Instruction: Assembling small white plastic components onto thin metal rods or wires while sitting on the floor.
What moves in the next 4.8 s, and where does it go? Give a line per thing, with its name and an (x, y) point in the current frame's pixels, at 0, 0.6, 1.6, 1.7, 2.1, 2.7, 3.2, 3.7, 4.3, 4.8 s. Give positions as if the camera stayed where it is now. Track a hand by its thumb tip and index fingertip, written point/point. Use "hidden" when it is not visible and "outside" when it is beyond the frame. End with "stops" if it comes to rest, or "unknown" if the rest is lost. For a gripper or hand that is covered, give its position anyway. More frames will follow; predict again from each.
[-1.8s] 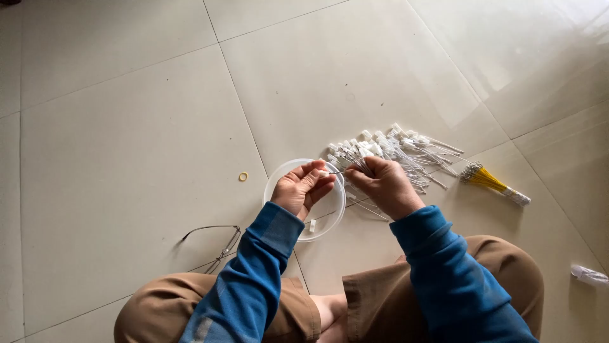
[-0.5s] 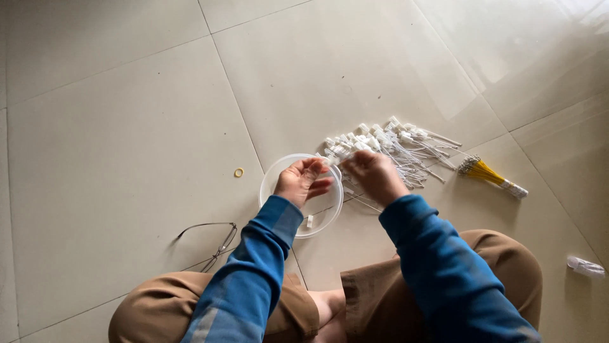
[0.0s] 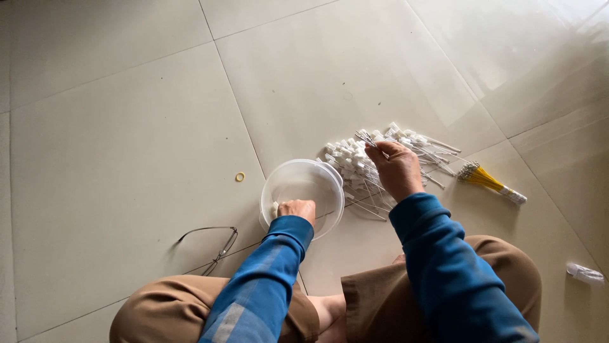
bunch of thin white wires with metal terminals: (373, 144) (342, 164) (353, 158) (354, 158) (353, 159) (351, 162) (351, 162) (351, 162) (373, 153) (394, 130)
left hand: (307, 218)/(306, 217) (333, 163)/(328, 160) (304, 156)/(310, 154) (307, 156)/(311, 155) (310, 157)/(313, 158) (313, 158)/(315, 158) (316, 160)/(317, 159) (317, 161)/(318, 161) (290, 205)/(295, 202) (297, 223)/(299, 213)
right hand: (366, 150)/(365, 150) (344, 174)/(341, 177) (345, 171)/(345, 175) (344, 172)/(346, 176) (347, 171)/(346, 174) (343, 172)/(344, 176) (341, 173)/(343, 175) (338, 172)/(342, 174) (370, 157)/(369, 161) (392, 137)/(389, 145)

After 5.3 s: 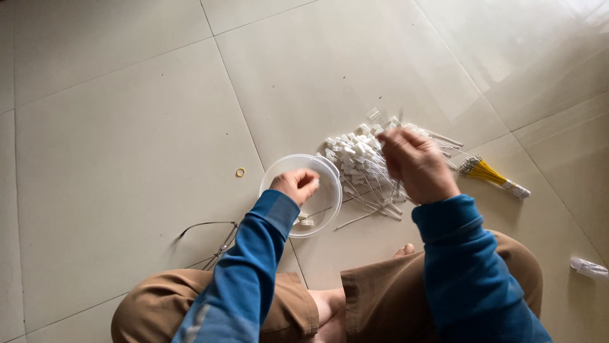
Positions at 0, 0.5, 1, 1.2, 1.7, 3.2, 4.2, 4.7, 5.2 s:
bunch of thin white wires with metal terminals: (384, 128) (352, 159) (360, 156) (355, 156) (354, 155) (349, 160) (361, 152) (344, 167) (344, 163)
small white plastic connector: hidden (322, 162) (319, 164) (319, 164) (321, 163) (330, 165) (334, 114) stops
small white plastic connector: hidden hidden hidden hidden hidden hidden (318, 191) (324, 166) (321, 164)
left hand: (317, 184)/(318, 180) (324, 160)/(325, 163) (314, 159)/(319, 152) (309, 157)/(313, 153) (312, 164)/(312, 154) (325, 164)/(322, 159) (313, 194)/(311, 191) (325, 165)/(323, 162) (320, 161)/(318, 161)
right hand: (388, 129)/(383, 141) (345, 165)/(347, 173) (345, 166)/(348, 168) (341, 170)/(345, 172) (343, 171)/(346, 172) (340, 169)/(346, 171) (354, 156)/(355, 164) (340, 177)/(343, 179) (339, 167)/(342, 177)

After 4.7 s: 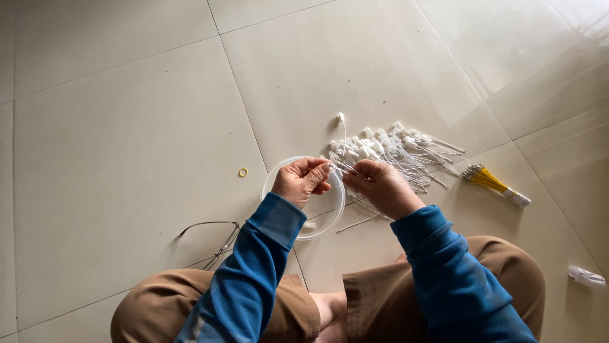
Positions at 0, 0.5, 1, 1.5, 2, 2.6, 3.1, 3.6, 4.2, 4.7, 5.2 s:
bunch of thin white wires with metal terminals: (348, 169) (349, 165) (356, 163) (361, 158) (362, 159) (359, 163) stops
right hand: (344, 179)/(347, 181) (344, 169)/(346, 179) (339, 171)/(343, 165) (353, 170)/(352, 172) stops

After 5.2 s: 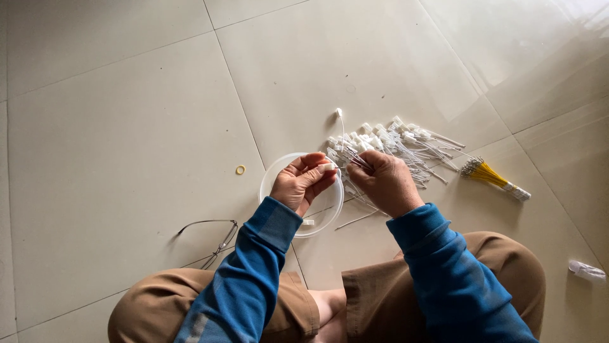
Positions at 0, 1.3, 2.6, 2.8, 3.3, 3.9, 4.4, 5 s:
bunch of thin white wires with metal terminals: (358, 159) (363, 154) (335, 164) (334, 170) (382, 140) (497, 95) (491, 95) (492, 94)
small white plastic connector: (330, 168) hidden (295, 121) stops
left hand: (322, 167)/(321, 155) (334, 161)/(325, 147) (320, 165)/(316, 160) (323, 162)/(322, 163) (363, 138)/(357, 137) (344, 153)/(349, 143) (355, 153)/(357, 147) (353, 171)/(353, 165)
right hand: (351, 170)/(351, 171) (361, 155)/(355, 159) (339, 172)/(338, 178) (335, 176)/(335, 179) (370, 150)/(371, 153) (488, 102)/(488, 105) (483, 99)/(481, 104) (483, 100)/(481, 103)

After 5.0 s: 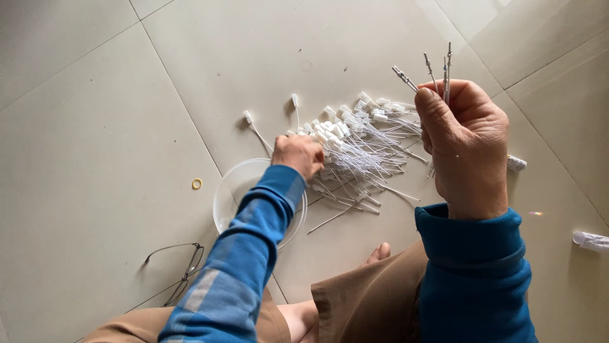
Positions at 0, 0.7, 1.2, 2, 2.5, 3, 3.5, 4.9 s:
bunch of thin white wires with metal terminals: (435, 84) (430, 85) (423, 88) (423, 90) (421, 89) (420, 91) (419, 92) (378, 121)
left hand: (319, 164)/(317, 157) (303, 151)/(304, 148) (300, 183)/(300, 176) (288, 163)/(294, 153) (301, 156)/(298, 152) (310, 152)/(317, 131) (303, 148)/(307, 130) (265, 220)/(269, 217)
right hand: (423, 95)/(424, 96) (418, 96)/(418, 97) (411, 97)/(414, 101) (410, 101)/(412, 103) (408, 100)/(412, 100) (408, 101)/(410, 101) (407, 103)/(409, 102) (369, 131)/(371, 128)

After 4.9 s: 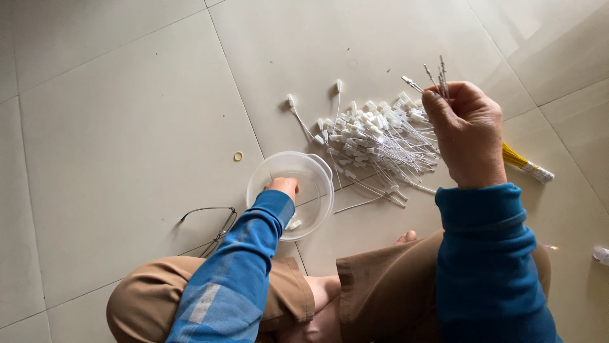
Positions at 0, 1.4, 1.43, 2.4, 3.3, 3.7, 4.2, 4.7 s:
bunch of thin white wires with metal terminals: (435, 88) (344, 143) (342, 143) (348, 127) (339, 142) (338, 143) (334, 139) (332, 139)
small white plastic connector: hidden (295, 149) (295, 148) (299, 149) (304, 148) (308, 147) (304, 149) (302, 150)
left hand: (292, 195)/(295, 193) (291, 155)/(290, 143) (289, 152)/(290, 142) (288, 144)/(293, 138) (293, 143)/(297, 139) (295, 145)/(298, 141) (295, 146)/(293, 141) (292, 149)/(301, 138)
right hand: (425, 97)/(427, 95) (331, 155)/(338, 160) (332, 154)/(338, 160) (329, 136)/(329, 138) (327, 154)/(331, 158) (325, 154)/(327, 161) stops

